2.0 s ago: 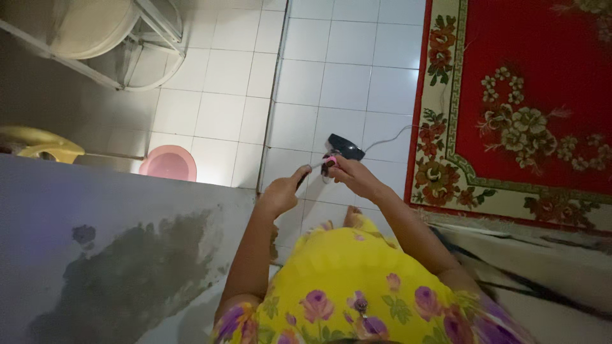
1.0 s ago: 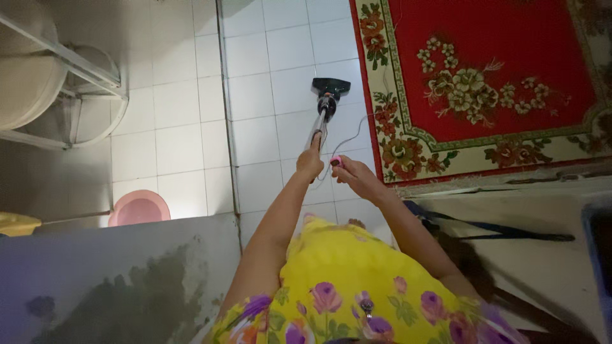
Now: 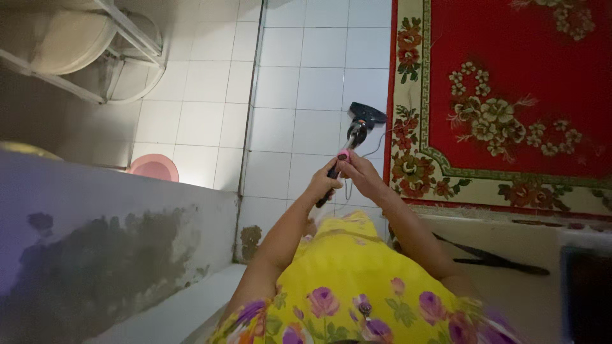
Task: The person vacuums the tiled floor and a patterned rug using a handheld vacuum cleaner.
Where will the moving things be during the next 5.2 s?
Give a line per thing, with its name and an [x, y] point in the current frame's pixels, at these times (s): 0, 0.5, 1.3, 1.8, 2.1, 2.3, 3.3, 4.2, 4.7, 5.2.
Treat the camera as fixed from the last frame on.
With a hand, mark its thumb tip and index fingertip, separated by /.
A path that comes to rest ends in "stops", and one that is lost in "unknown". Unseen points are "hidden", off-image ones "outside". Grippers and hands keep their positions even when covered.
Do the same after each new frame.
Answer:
black stick vacuum cleaner: [353, 138] [311, 177] [269, 188] [261, 196] [254, 232] [247, 235] [213, 176] [206, 127] [211, 96] [217, 68]
grey power cord: [348, 172] [320, 180] [292, 203] [289, 208] [290, 221] [283, 223] [233, 194] [212, 148] [213, 114] [221, 89]
left hand: [341, 185]/[337, 156] [302, 216]/[299, 184] [287, 236]/[264, 215] [278, 239]/[255, 221] [268, 267]/[241, 253] [262, 276]/[237, 254] [208, 227]/[193, 204] [202, 172]/[192, 148] [206, 136]/[199, 115] [215, 110]/[208, 89]
right hand: [341, 161]/[339, 163] [317, 169]/[316, 173] [282, 198]/[282, 199] [281, 203]/[282, 206] [274, 212]/[275, 213] [269, 216]/[268, 216] [222, 191]/[227, 194] [206, 141]/[209, 147] [207, 105]/[211, 113] [217, 81]/[223, 91]

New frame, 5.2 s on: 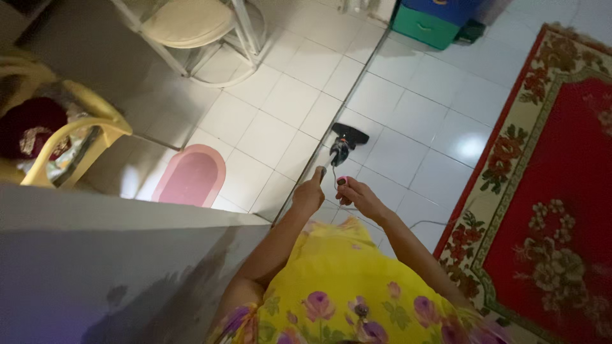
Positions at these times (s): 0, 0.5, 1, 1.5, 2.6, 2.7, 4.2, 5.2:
black stick vacuum cleaner: [338, 152] [344, 115] [346, 91] [347, 79] [365, 57] [372, 50] outside outside
grey power cord: [340, 192] [344, 154] [343, 127] [346, 117] [363, 101] [372, 90] outside outside
left hand: [316, 194]/[317, 167] [320, 146]/[323, 126] [323, 119]/[326, 98] [329, 100]/[331, 87] [350, 88]/[353, 75] [358, 80]/[359, 68] outside outside
right hand: [341, 185]/[339, 192] [346, 148]/[343, 156] [346, 120]/[341, 127] [347, 110]/[343, 119] [362, 97]/[357, 101] [374, 86]/[368, 91] outside outside

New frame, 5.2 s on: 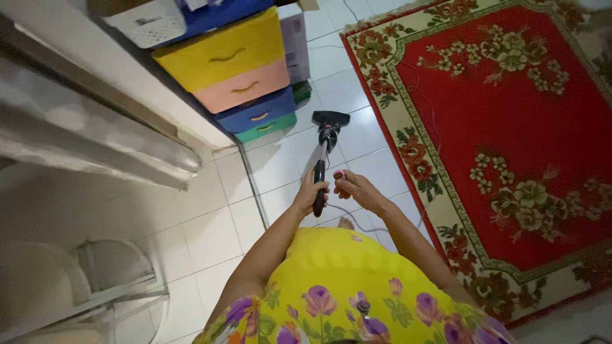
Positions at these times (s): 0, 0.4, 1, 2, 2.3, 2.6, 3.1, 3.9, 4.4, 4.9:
black stick vacuum cleaner: [326, 141] [348, 111] [352, 66] [344, 3] outside outside outside outside outside outside
grey power cord: [338, 191] [372, 162] [382, 106] [379, 19] outside outside outside outside outside outside
left hand: [327, 184]/[319, 166] [357, 147]/[340, 133] [368, 96]/[350, 86] [364, 28]/[344, 26] outside outside outside outside outside outside
right hand: [339, 179]/[335, 182] [374, 151]/[369, 155] [385, 97]/[378, 104] [377, 15]/[375, 26] outside outside outside outside outside outside

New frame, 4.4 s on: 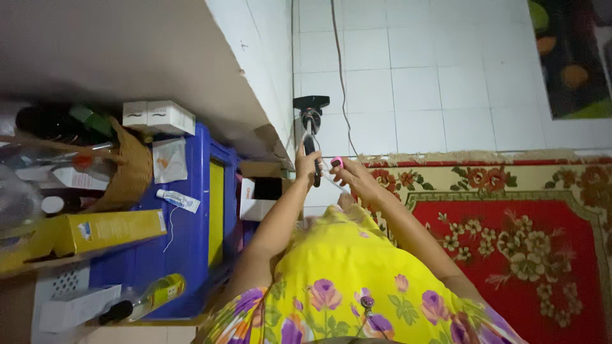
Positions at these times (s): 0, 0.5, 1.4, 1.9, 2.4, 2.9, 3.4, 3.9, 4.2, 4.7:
black stick vacuum cleaner: [310, 124] [317, 92] [318, 47] [311, 18] outside outside outside outside outside outside
grey power cord: [336, 176] [333, 116] [360, 51] outside outside outside outside outside outside outside
left hand: [320, 151]/[306, 137] [325, 119]/[309, 113] [330, 80]/[312, 73] [326, 44]/[307, 39] [330, 21]/[313, 15] outside outside outside outside outside
right hand: [336, 170]/[332, 170] [323, 104]/[318, 107] [344, 41]/[340, 43] outside outside outside outside outside outside outside

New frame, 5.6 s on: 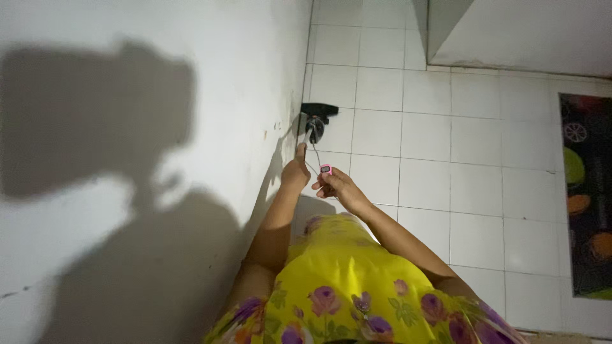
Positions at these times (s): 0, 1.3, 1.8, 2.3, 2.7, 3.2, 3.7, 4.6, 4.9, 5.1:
black stick vacuum cleaner: [313, 130] [313, 125] [319, 106] [311, 129] [302, 164] [314, 188] [324, 183] [355, 132] [363, 151] [373, 173]
grey power cord: [320, 182] [325, 167] [334, 170] [321, 177] [311, 182] [329, 208] [330, 212] [362, 205] [371, 215] [382, 220]
left hand: [302, 170]/[302, 144] [296, 163]/[299, 140] [306, 144]/[303, 116] [297, 167]/[298, 141] [285, 183]/[289, 160] [285, 236]/[289, 200] [284, 220]/[295, 189] [335, 171]/[341, 143] [342, 200]/[346, 169] [345, 216]/[349, 183]
right hand: [326, 172]/[320, 179] [333, 157]/[328, 163] [342, 160]/[336, 167] [327, 166]/[322, 173] [317, 169]/[313, 175] [334, 193]/[330, 199] [337, 196]/[332, 202] [364, 202]/[357, 208] [376, 212]/[368, 216] [384, 217]/[377, 220]

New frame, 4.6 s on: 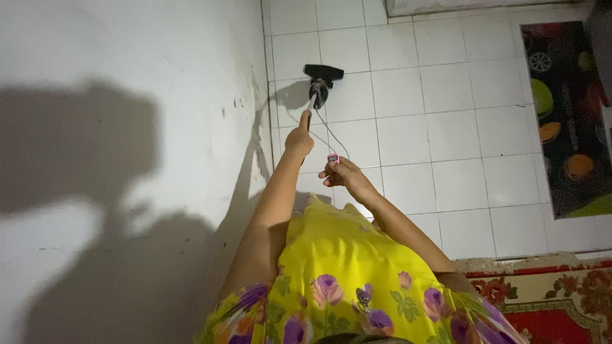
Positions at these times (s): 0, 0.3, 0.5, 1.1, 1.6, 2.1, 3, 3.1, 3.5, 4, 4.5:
black stick vacuum cleaner: [317, 96] [327, 113] [340, 133] [375, 108] [362, 48] [357, 20] outside outside outside outside outside
grey power cord: [333, 165] [343, 173] [355, 176] [404, 167] [403, 113] [384, 81] [418, 46] [430, 39] [453, 28] [481, 18] [486, 16]
left hand: [304, 139]/[305, 109] [316, 166]/[315, 134] [321, 181]/[319, 148] [360, 150]/[356, 124] [350, 90]/[343, 58] [342, 71]/[339, 39] [380, 48]/[378, 16] [388, 35]/[386, 5] [413, 23]/outside [439, 56]/[434, 23] [443, 47]/[438, 15]
right hand: [333, 162]/[328, 169] [346, 169]/[340, 175] [356, 172]/[351, 178] [409, 150]/[403, 157] [411, 96]/[405, 104] [394, 64]/[387, 73] [428, 29]/[420, 38] [448, 20]/[439, 29] [483, 10]/[474, 21] outside/[485, 11] outside/[487, 8]

